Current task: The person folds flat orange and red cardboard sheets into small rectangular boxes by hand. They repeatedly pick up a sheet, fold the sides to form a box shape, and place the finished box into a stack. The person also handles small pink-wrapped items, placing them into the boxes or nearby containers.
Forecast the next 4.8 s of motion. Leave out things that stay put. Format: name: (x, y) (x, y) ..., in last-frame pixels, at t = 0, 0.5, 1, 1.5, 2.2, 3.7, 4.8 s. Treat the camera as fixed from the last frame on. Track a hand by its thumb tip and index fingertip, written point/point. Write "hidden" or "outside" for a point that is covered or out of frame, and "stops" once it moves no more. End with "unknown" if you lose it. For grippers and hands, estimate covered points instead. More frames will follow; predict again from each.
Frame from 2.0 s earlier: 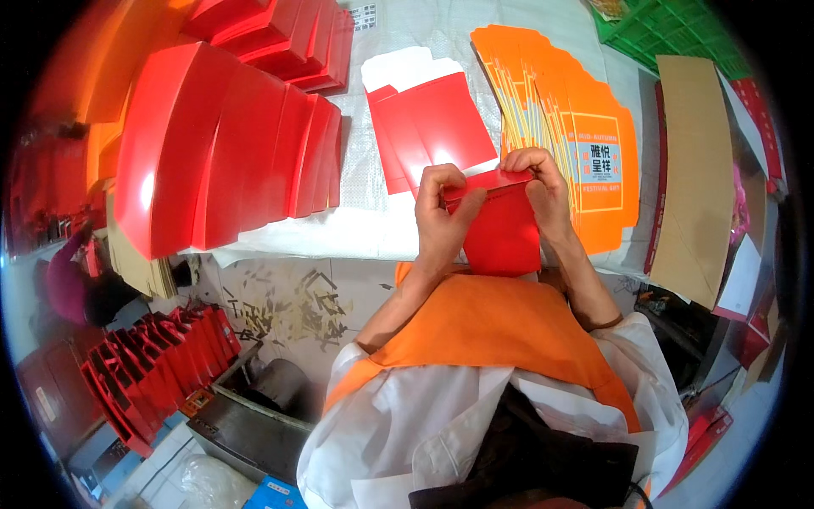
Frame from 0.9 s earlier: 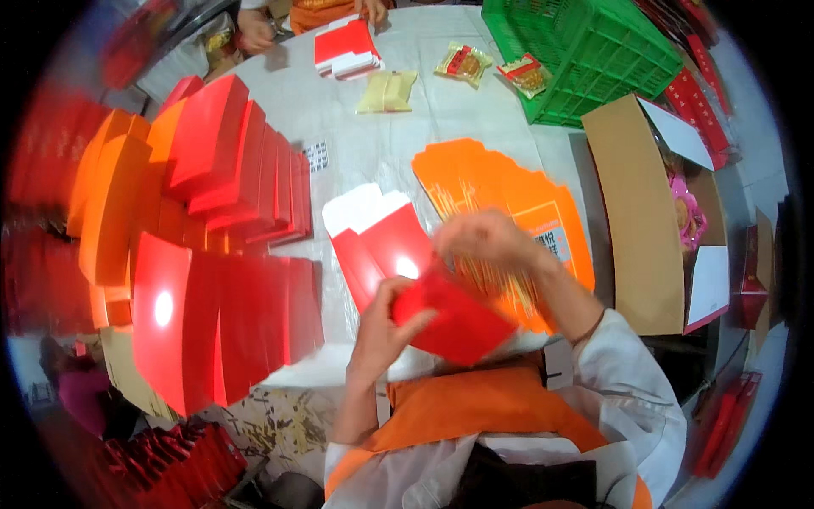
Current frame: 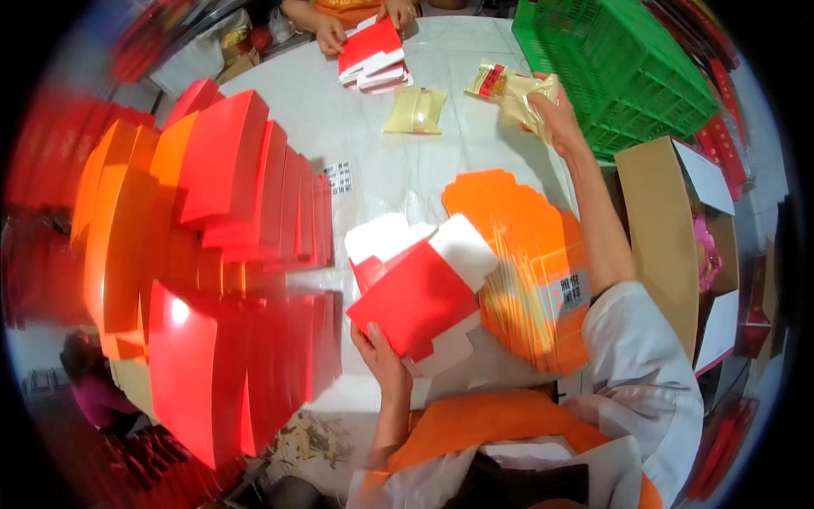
red cardboard box: (415, 303) (422, 323) (437, 327) (432, 355) (477, 416) (462, 403) (193, 359)
yellow wrapped pastry: (528, 102) (503, 266) (492, 274) hidden hidden hidden hidden
left hand: (370, 327)/(363, 311) (377, 349)/(368, 329) (390, 350)/(373, 328) (386, 357)/(373, 334) (459, 381)/(452, 355) (432, 352)/(436, 341) (404, 308)/(376, 295)
right hand: (528, 94)/(530, 78) (514, 262)/(500, 227) (484, 286)/(478, 242) (492, 331)/(476, 300) (486, 369)/(482, 359) (495, 360)/(494, 322) (432, 322)/(432, 285)

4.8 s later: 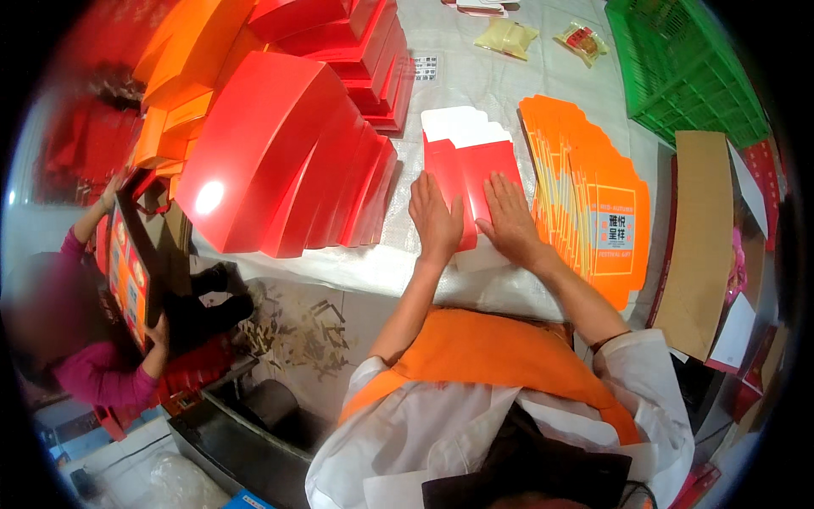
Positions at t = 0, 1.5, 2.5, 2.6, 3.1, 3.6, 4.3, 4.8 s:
red cardboard box: (477, 176) (479, 206) (516, 283) (515, 284) (518, 283) (519, 281) (471, 193) (459, 179)
yellow wrapped pastry: (506, 38) (506, 38) (506, 38) (506, 38) (506, 38) (506, 38) (508, 37) (574, 113)
left hand: (457, 197)/(433, 177) (477, 221)/(462, 205) (499, 262)/(481, 232) (503, 263)/(485, 239) (498, 255)/(497, 242) (512, 266)/(502, 251) (432, 207)/(422, 192) (422, 202)/(405, 189)
right hand: (480, 219)/(489, 182) (524, 311)/(511, 311) (547, 239)/(549, 222) (539, 247)/(542, 231) (537, 246)/(533, 238) (527, 249)/(527, 247) (492, 56)/(486, 39) (595, 110)/(594, 90)

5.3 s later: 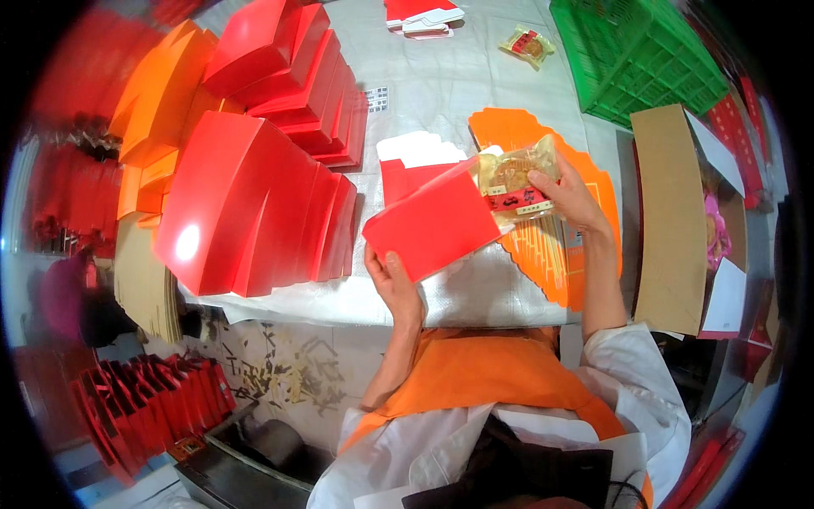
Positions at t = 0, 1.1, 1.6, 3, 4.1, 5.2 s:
red cardboard box: (432, 227) (481, 310) (482, 305) (471, 305) (189, 160) (189, 160)
stack of flat orange box blanks: (553, 229) (553, 229) (553, 229) (553, 229) (546, 201) (576, 184)
left hand: (388, 252)/(378, 234) (453, 296)/(452, 264) (443, 268)/(466, 275) (462, 287)/(463, 277) (472, 246)/(471, 236) (578, 220)/(550, 173)
right hand: (528, 171)/(521, 148) (494, 249)/(487, 255) (511, 236)/(503, 231) (505, 285)/(498, 270) (596, 188)/(607, 176) (570, 167)/(548, 159)

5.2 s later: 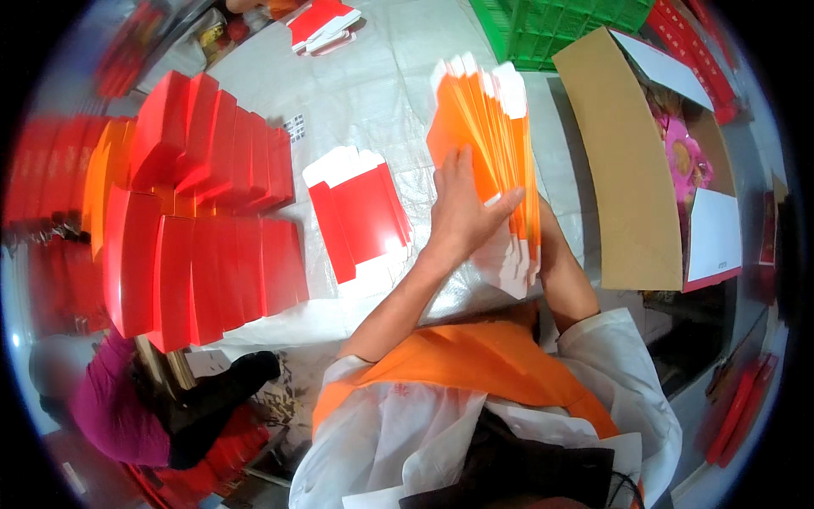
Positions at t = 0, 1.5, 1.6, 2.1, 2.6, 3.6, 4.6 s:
stack of flat orange box blanks: (486, 159) (476, 123) (486, 155) (491, 151) (479, 175) (462, 188) (446, 176)
orange cardboard box: hidden hidden hidden hidden hidden (462, 185) (447, 213)
left hand: (508, 194)/(467, 152) (449, 167)/(420, 128) (464, 185)/(432, 141) (445, 183)/(431, 135) (470, 108)/(468, 54) (423, 174)/(418, 165) (407, 222)/(413, 210)
right hand: (489, 139)/(469, 135) (513, 158)/(528, 98) (504, 174)/(524, 123) (593, 169)/(629, 121) (520, 199)/(519, 174) (484, 211)/(485, 176) (477, 238)/(463, 221)

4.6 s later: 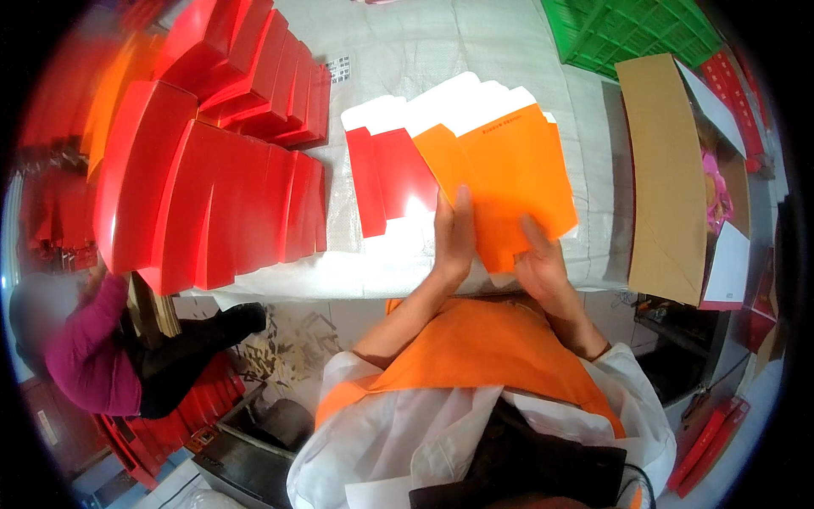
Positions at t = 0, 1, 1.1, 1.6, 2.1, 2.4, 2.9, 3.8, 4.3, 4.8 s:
orange cardboard box: (502, 182) (443, 176) (450, 192) (471, 244) (483, 266) (482, 260) (484, 262) (487, 260) (500, 272) (484, 204)
large brown carton of pink-wrapped pastries: (687, 182) (687, 182) (687, 182) (687, 182) (687, 182) (687, 182) (687, 182) (687, 182) (687, 182) (695, 204)
left hand: (464, 182)/(466, 172) (425, 198)/(436, 197) (433, 213)/(431, 208) (454, 246)/(432, 210) (455, 244)/(457, 228) (459, 234)/(424, 202) (457, 242)/(446, 216) (462, 228)/(462, 218) (476, 251)/(466, 225) (438, 162)/(432, 149)
right hand: (529, 214)/(513, 195) (483, 296)/(466, 280) (510, 291)/(491, 265) (489, 209)/(489, 173) (500, 213)/(490, 207) (497, 205)/(504, 172) (495, 219)/(497, 174) (499, 210)/(488, 203) (512, 276)/(500, 251) (761, 300)/(755, 313)

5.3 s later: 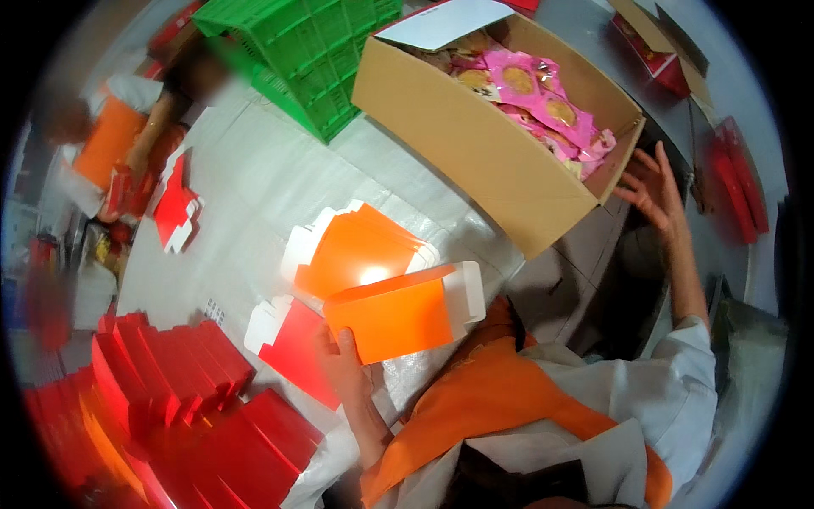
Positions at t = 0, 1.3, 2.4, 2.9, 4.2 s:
orange cardboard box: (394, 314) (515, 264) (435, 329) (396, 325) (339, 350)
large brown carton of pink-wrapped pastries: (499, 117) (517, 109) (482, 126) (483, 134) (473, 152)
left hand: (343, 329)/(335, 316) (536, 227)/(538, 165) (478, 289)/(484, 229) (383, 280)/(380, 250) (319, 384)/(307, 376)
right hand: (655, 143)/(625, 151) (633, 119)/(625, 116) (557, 147)/(529, 100) (570, 149)/(559, 115) (361, 301)/(354, 297)

